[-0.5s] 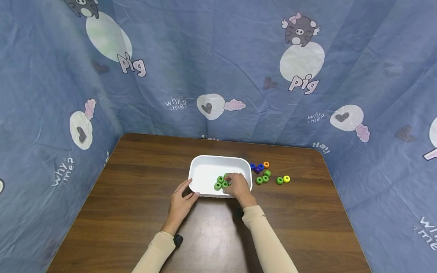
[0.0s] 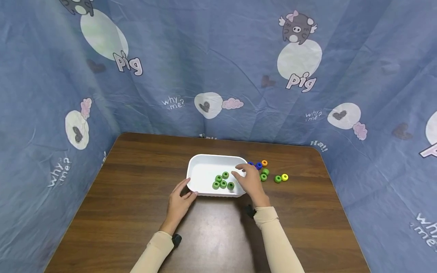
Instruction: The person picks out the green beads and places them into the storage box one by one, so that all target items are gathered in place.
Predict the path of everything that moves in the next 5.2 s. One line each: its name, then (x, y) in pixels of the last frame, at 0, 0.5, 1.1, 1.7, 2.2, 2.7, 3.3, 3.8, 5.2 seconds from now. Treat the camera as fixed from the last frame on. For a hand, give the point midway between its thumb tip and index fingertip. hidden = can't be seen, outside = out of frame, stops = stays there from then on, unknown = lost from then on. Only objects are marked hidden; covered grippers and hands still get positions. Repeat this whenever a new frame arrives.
green bead: hidden hidden (257, 179) (257, 179) (258, 180) (257, 180) (261, 170) (257, 162) (231, 175)
right hand: (228, 170) (250, 170) (251, 176) (249, 178) (249, 178) (249, 179) (253, 169) (249, 161) (224, 176)

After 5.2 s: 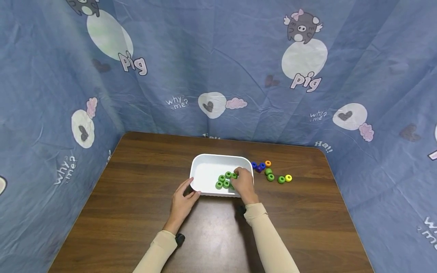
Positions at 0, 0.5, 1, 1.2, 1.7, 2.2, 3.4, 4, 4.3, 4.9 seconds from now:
right hand: (227, 176) (226, 177) (227, 178) (227, 177) (240, 167) (261, 172) (262, 178) stops

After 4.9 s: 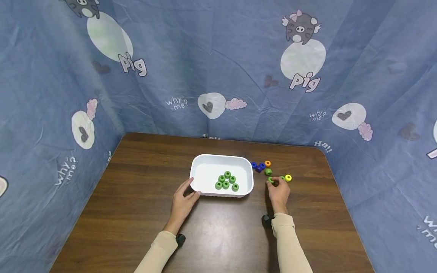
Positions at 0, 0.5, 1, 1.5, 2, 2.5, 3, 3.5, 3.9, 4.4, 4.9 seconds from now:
green bead: (270, 180) (268, 170) (248, 165) (236, 171) (234, 172) stops
right hand: (262, 180) (261, 170) (240, 165) (228, 172) (226, 172) (226, 175) (226, 172) (252, 162) (269, 169) (274, 176) (272, 179)

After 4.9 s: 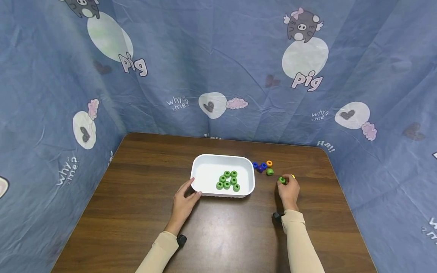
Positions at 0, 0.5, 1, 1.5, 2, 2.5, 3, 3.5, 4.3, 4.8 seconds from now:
green bead: (282, 180) (281, 180) (278, 179) (266, 164) (243, 165) (232, 175) stops
right hand: (274, 179) (273, 179) (270, 177) (258, 163) (236, 165) (224, 173) (222, 176) stops

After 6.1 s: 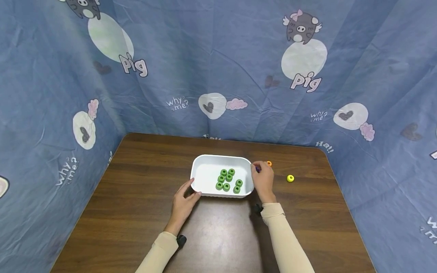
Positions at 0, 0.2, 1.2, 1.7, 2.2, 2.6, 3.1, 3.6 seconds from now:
green bead: (269, 172) (269, 172) (269, 172) (268, 172) (270, 168) (256, 153) (232, 176) (231, 182)
right hand: (246, 164) (258, 166) (262, 172) (262, 172) (263, 168) (249, 155) (227, 178) (229, 186)

